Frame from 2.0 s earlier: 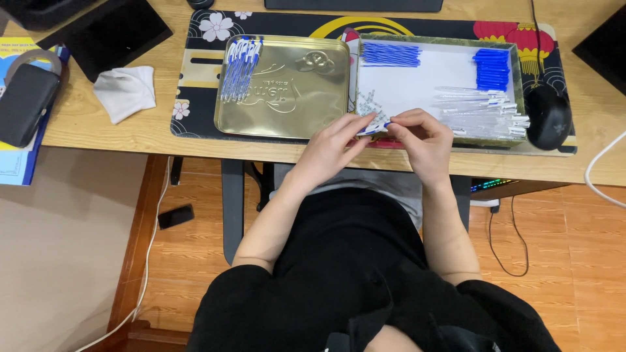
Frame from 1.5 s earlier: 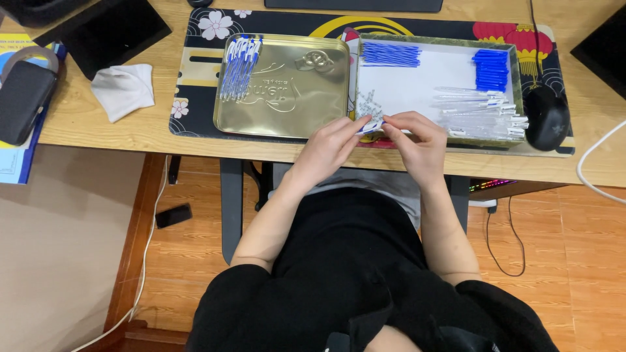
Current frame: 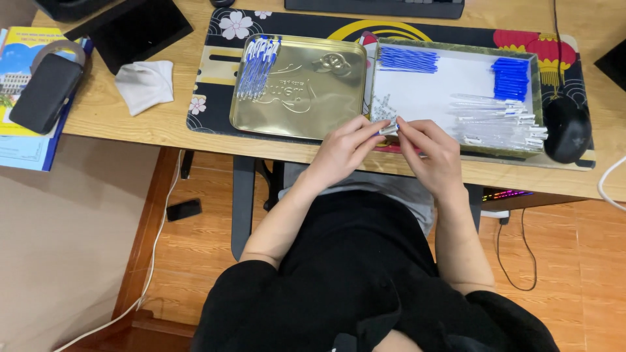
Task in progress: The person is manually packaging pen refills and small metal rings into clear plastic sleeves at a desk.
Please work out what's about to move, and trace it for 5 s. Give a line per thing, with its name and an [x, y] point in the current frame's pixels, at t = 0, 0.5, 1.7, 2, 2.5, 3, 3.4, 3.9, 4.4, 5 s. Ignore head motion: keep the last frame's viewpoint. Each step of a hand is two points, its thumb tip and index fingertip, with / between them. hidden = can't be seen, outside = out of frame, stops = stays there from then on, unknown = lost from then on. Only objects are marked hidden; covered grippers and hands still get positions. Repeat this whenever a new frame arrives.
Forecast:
blue and white click pen: [384, 131] [386, 129] [380, 133] [388, 128] [387, 128] [387, 128] [343, 92] [251, 63] hidden hidden
left hand: [381, 138]/[388, 123] [379, 136]/[391, 124] [375, 137]/[381, 128] [377, 134]/[385, 123] [372, 129]/[380, 123] [377, 130]/[387, 122] [338, 106]/[342, 94] [241, 77]/[243, 61] [259, 73]/[249, 65] [267, 80]/[242, 58]
right hand: [402, 130]/[396, 119] [419, 127]/[411, 111] [403, 133]/[387, 126] [415, 126]/[397, 120] [424, 121]/[400, 115] [425, 118]/[405, 107] [445, 114]/[424, 100] [429, 116]/[419, 107] [427, 117]/[417, 113] [421, 121]/[409, 118]

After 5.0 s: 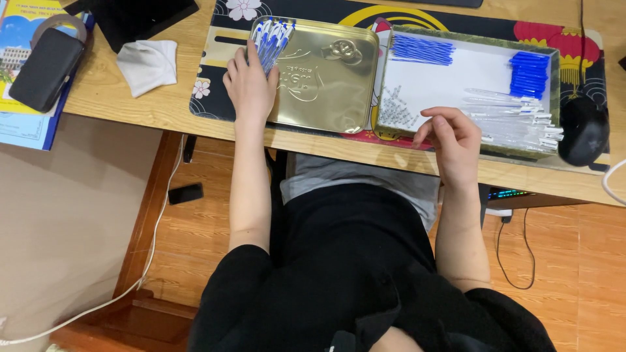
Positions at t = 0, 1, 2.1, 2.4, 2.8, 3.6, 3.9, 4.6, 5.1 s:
left hand: [275, 66]/[250, 41] [325, 87]/[323, 79] stops
right hand: [435, 117]/[422, 113] [438, 118]/[424, 113] [435, 119]/[421, 115] [435, 119]/[421, 115] [460, 103]/[449, 97] [581, 84]/[583, 84] [570, 100]/[591, 81] [581, 107]/[591, 99] [510, 103]/[512, 94]

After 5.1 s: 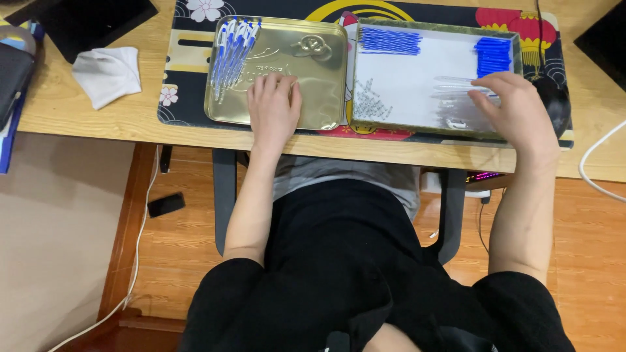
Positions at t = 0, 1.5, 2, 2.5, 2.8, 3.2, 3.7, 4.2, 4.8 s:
clear pen barrel with white clip: hidden [469, 90] [347, 117] [331, 99] [335, 103] [335, 103] [326, 92] [337, 104] [345, 110]
small metal spring: hidden hidden hidden hidden hidden [374, 99] [389, 91] [385, 85] [361, 112]
left hand: [295, 86]/[294, 80] [315, 96]/[318, 85] [350, 121]/[357, 105] [330, 104]/[338, 93] [334, 108]/[340, 95] [334, 108]/[340, 96] [325, 100]/[336, 92] [348, 111]/[350, 98] [354, 117]/[357, 111]
right hand: [476, 89]/[477, 80] [456, 89]/[452, 66] [349, 160]/[339, 159] [388, 94]/[384, 90] [380, 99]/[378, 92] [376, 103]/[373, 94] [391, 97]/[392, 92] [394, 86]/[390, 79] [367, 113]/[361, 113]

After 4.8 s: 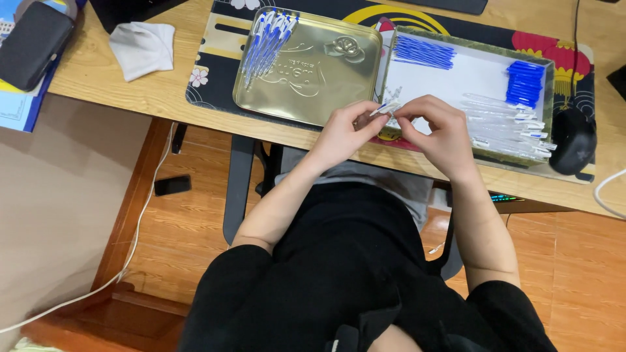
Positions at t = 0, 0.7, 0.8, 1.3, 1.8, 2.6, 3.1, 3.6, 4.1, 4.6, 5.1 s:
small metal spring: [394, 114] [408, 110] [408, 110] hidden hidden hidden hidden hidden hidden hidden hidden
thin blue ink refill: hidden hidden hidden hidden hidden [480, 61] [563, 107] [568, 96] [558, 87] [528, 88] [525, 82]
left hand: [385, 119]/[389, 113] [385, 121]/[394, 105] [385, 122]/[393, 106] [387, 122]/[396, 106] [387, 118]/[395, 103] [380, 113]/[390, 97] [378, 109]/[387, 95] stops
right hand: [400, 116]/[395, 116] [414, 110]/[413, 104] [414, 110]/[413, 104] [414, 102]/[413, 87] [427, 59]/[430, 60] [492, 75]/[484, 67] [573, 117]/[572, 123] [579, 109]/[574, 115] [563, 98]/[556, 99] [535, 96]/[535, 96] [532, 93]/[532, 93]

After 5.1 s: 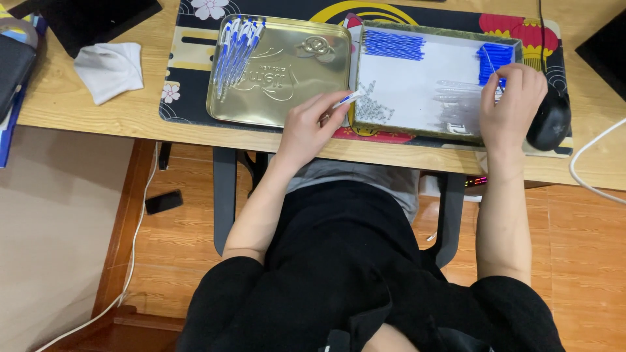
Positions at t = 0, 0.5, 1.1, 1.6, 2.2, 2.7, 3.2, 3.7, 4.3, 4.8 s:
clear pen barrel with white clip: [342, 102] [353, 128] [350, 119] [358, 116] [357, 115] [356, 119] [358, 123] [344, 111] stops
thin blue ink refill: [491, 65] [383, 132] [400, 115] [412, 101] [414, 101] [399, 109] [406, 106] hidden hidden hidden
left hand: [345, 108]/[352, 94] [362, 135]/[366, 125] [360, 125]/[362, 119] [363, 122]/[374, 108] [360, 121]/[375, 108] [361, 122]/[375, 109] [364, 125]/[378, 111] [357, 117]/[363, 99] [352, 112]/[356, 99] [351, 113]/[356, 98]
right hand: [499, 75]/[499, 75] [394, 135]/[388, 130] [401, 118]/[400, 109] [426, 98]/[421, 93] [425, 100]/[428, 88] [427, 101]/[412, 103] [427, 96]/[442, 93] [397, 67]/[388, 65] [392, 74]/[393, 78] [462, 39]/[462, 46]

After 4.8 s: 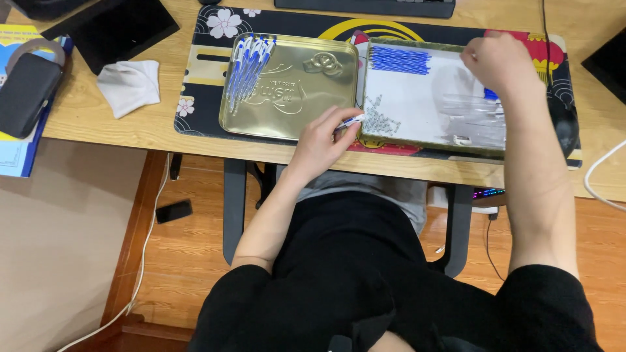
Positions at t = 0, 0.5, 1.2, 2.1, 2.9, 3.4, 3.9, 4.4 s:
clear pen barrel with white clip: [346, 123] [348, 124] [351, 127] [363, 136] stops
blue plastic pen plunger: hidden hidden [503, 63] [384, 143] [394, 141] [401, 133] [396, 140] [397, 134]
left hand: [357, 127]/[361, 113] [358, 128]/[363, 115] [360, 130]/[366, 118] [372, 140]/[383, 130] [373, 145]/[379, 137] [377, 147]/[381, 140] [372, 142]/[377, 131] [367, 141]/[381, 129]
right hand: [464, 55]/[465, 62] [493, 57]/[495, 64] [509, 70]/[502, 70] [387, 150]/[380, 143] [382, 143]/[381, 136] [405, 124]/[404, 105] [380, 139]/[380, 134] [385, 133]/[383, 134]

